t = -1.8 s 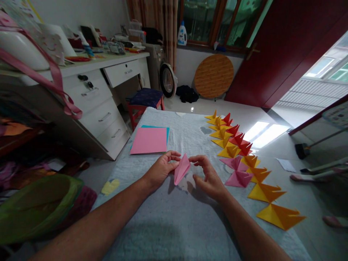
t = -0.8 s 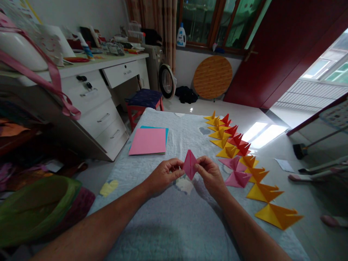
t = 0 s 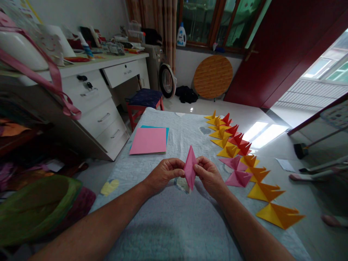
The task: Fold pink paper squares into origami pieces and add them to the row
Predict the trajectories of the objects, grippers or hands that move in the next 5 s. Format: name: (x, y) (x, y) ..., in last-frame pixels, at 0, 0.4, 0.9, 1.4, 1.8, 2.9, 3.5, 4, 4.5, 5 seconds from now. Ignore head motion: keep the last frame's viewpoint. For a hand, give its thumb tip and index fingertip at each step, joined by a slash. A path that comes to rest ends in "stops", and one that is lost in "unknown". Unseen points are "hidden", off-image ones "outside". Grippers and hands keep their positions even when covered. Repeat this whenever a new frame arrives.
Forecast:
folded pink origami piece: (190, 167) (190, 168) (187, 168) (184, 172) (185, 169) (184, 169) (184, 168) (184, 168) (182, 166) (179, 162)
left hand: (187, 174)/(186, 170) (186, 173)/(186, 170) (187, 169)/(185, 164) (186, 177)/(189, 165) (187, 172)/(186, 164) (188, 173)/(188, 161) (188, 172)/(189, 166) (188, 171)/(189, 170) (186, 167)/(187, 166) (182, 163)/(181, 162)
right hand: (194, 165)/(196, 166) (194, 166)/(196, 166) (190, 167)/(193, 168) (186, 170)/(189, 168) (187, 169)/(190, 168) (183, 174)/(182, 171) (185, 173)/(187, 170) (183, 176)/(181, 174) (182, 177)/(182, 181) (181, 183)/(184, 186)

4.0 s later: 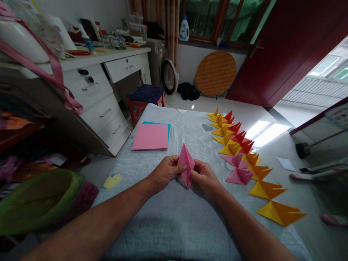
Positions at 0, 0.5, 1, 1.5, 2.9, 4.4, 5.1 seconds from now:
folded pink origami piece: (186, 164) (184, 162) (181, 158) (181, 156) (185, 166) (188, 163) (189, 169)
left hand: (190, 167)/(191, 167) (188, 163)/(189, 162) (184, 159)/(183, 158) (184, 160)/(182, 158) (191, 172)/(190, 172) (192, 168)/(193, 169) (190, 164)/(185, 173)
right hand: (184, 172)/(183, 170) (183, 173)/(184, 177) (183, 179)/(186, 182) (181, 174)/(185, 182) (187, 168)/(188, 172) stops

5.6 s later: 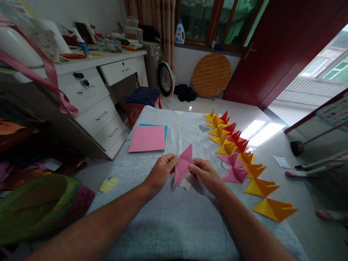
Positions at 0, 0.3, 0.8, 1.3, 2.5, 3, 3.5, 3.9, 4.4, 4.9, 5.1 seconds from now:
folded pink origami piece: (184, 165) (187, 156) (185, 157) (179, 162) (181, 171) (181, 170) (181, 169) (181, 169) (182, 169) stops
left hand: (182, 158)/(180, 166) (186, 167)/(185, 163) (177, 157)/(173, 155) (180, 159)/(176, 153) (174, 172)/(182, 168) (177, 169)/(179, 171) (177, 167)/(177, 168) (179, 164)/(176, 166) (179, 164)/(175, 166) (180, 163)/(175, 169) (180, 165)/(175, 170)
right hand: (188, 165)/(193, 174) (190, 161)/(191, 169) (196, 159)/(199, 161) (188, 165)/(188, 169) (188, 174)/(182, 169) (186, 168)/(183, 170) (188, 166)/(187, 171) stops

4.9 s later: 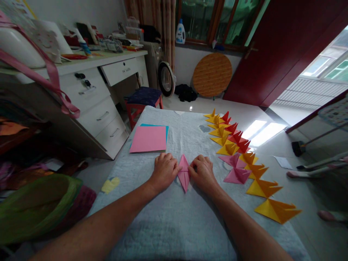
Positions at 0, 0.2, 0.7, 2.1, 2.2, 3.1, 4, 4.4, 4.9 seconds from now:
folded pink origami piece: (184, 172) (184, 172) (184, 172) (185, 173) (185, 173) (185, 173) (178, 165) (179, 167) (182, 167)
left hand: (182, 164)/(176, 169) (182, 165)/(176, 170) (182, 168)/(180, 167) (185, 177)/(190, 172) (185, 177)/(191, 172) (178, 172)/(183, 174) (182, 158)/(183, 163) (183, 160)/(183, 156) (178, 169)/(180, 168)
right hand: (191, 166)/(191, 171) (191, 166)/(191, 170) (191, 168)/(187, 168) (191, 174)/(181, 163) (191, 174)/(181, 161) (192, 165)/(191, 164) (188, 178)/(181, 162) (189, 173)/(180, 163) (189, 173)/(184, 174)

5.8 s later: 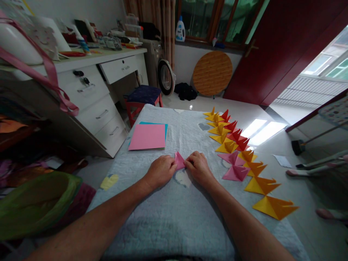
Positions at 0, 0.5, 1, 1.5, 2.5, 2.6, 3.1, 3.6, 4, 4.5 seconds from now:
left hand: (176, 164)/(174, 171) (176, 164)/(176, 166) (177, 168)/(181, 166) (177, 169)/(181, 165) (178, 166)/(179, 153) (177, 166)/(175, 153) (179, 168)/(174, 162) (177, 164)/(173, 161) (174, 165)/(173, 159) (170, 161)/(175, 153)
right hand: (185, 161)/(185, 166) (184, 161)/(186, 166) (184, 161)/(186, 165) (184, 163)/(184, 164) (186, 163)/(186, 154) (188, 162)/(186, 154) (184, 166)/(184, 161) stops

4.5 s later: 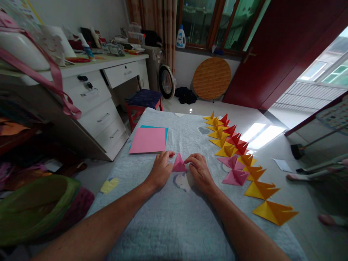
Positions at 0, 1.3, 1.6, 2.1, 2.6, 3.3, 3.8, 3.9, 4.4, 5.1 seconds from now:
left hand: (170, 165)/(175, 156) (185, 165)/(185, 168) (186, 166)/(185, 168) (184, 163)/(184, 166) (183, 164)/(183, 168) (185, 168)/(185, 169) stops
right hand: (191, 165)/(184, 164) (187, 166)/(185, 168) (187, 167)/(185, 168) (186, 168)/(181, 166) (185, 169)/(182, 169) (187, 166)/(187, 171) stops

